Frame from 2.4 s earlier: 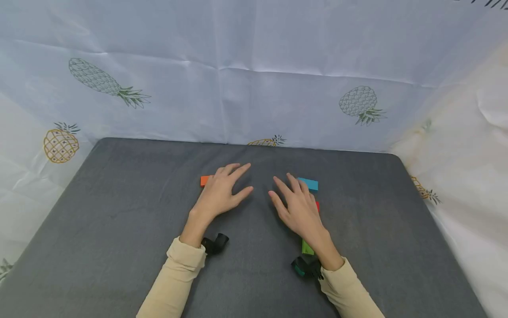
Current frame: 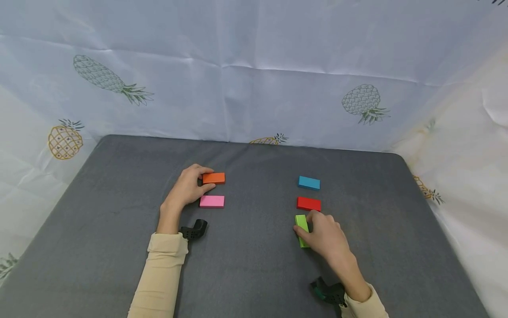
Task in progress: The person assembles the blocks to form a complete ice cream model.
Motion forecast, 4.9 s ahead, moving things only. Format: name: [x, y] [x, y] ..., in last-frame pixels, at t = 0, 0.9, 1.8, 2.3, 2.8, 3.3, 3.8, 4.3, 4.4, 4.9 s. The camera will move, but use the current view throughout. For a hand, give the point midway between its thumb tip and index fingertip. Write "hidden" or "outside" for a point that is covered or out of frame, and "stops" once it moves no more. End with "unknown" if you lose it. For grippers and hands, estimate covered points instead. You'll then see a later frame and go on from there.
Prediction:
lime green block: [302, 231] [289, 226] [278, 226] [274, 228] [272, 230] [270, 232] [271, 231] [270, 228] stops
orange block: [214, 178] [219, 177] [244, 186] [257, 195] [265, 202] stops
left hand: [211, 179] [216, 180] [243, 189] [257, 199] [264, 206] [266, 208] [262, 205] stops
right hand: [302, 233] [288, 224] [276, 223] [272, 225] [268, 227] [266, 228] [267, 228] [267, 234] stops

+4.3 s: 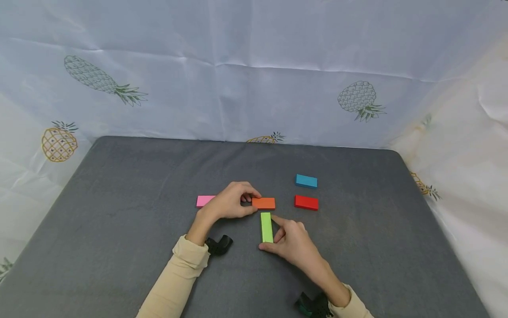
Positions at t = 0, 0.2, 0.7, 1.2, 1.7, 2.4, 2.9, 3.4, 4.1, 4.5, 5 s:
right hand: [264, 234] [263, 233] [261, 232] [260, 233] [261, 232] [263, 230] [269, 215] [268, 207] stops

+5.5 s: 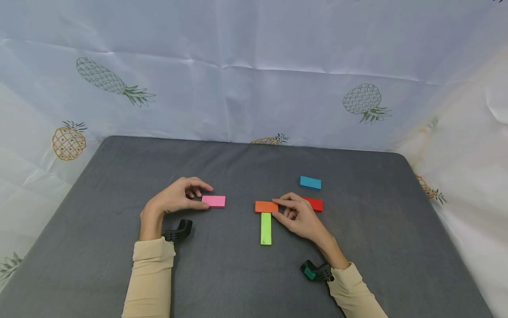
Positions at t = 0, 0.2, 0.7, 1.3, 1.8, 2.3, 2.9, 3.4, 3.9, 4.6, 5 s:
pink block: [214, 201] [214, 201] [214, 201] [214, 201] [225, 197] [242, 193] [250, 194] [252, 196] [255, 197] stops
left hand: [207, 201] [207, 202] [208, 203] [209, 205] [221, 201] [239, 197] [247, 198] [249, 199] [252, 200] [244, 199] [246, 199]

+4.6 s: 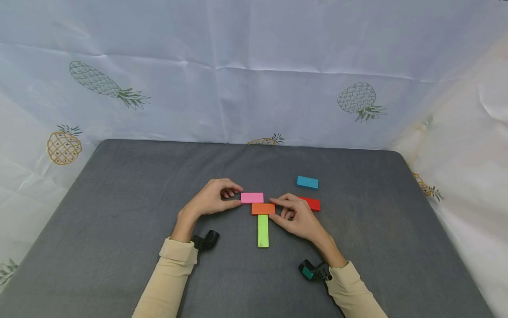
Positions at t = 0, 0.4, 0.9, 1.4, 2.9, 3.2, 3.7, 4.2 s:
left hand: [241, 200] [243, 200] [248, 200] stops
right hand: [270, 211] [270, 210] [270, 210] [270, 210] [270, 209] [270, 209] [271, 212] [297, 202]

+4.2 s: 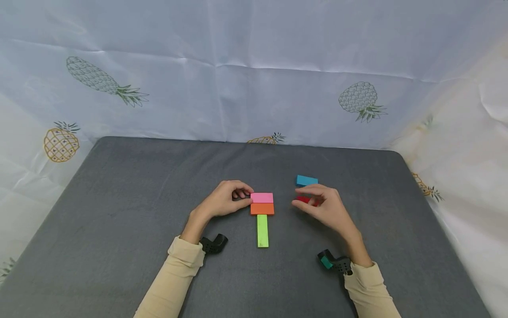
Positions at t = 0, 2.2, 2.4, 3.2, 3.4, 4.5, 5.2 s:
red block: [306, 201] [307, 202] [308, 203] [305, 200] [301, 197] [271, 182] [276, 187]
right hand: [297, 201] [310, 207] [310, 207] [307, 204] [303, 200] [271, 185] [276, 188]

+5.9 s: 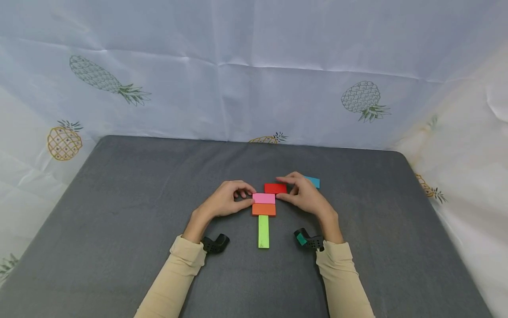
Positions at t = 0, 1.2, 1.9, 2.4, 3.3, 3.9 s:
red block: [275, 189] [274, 189] [268, 189] stops

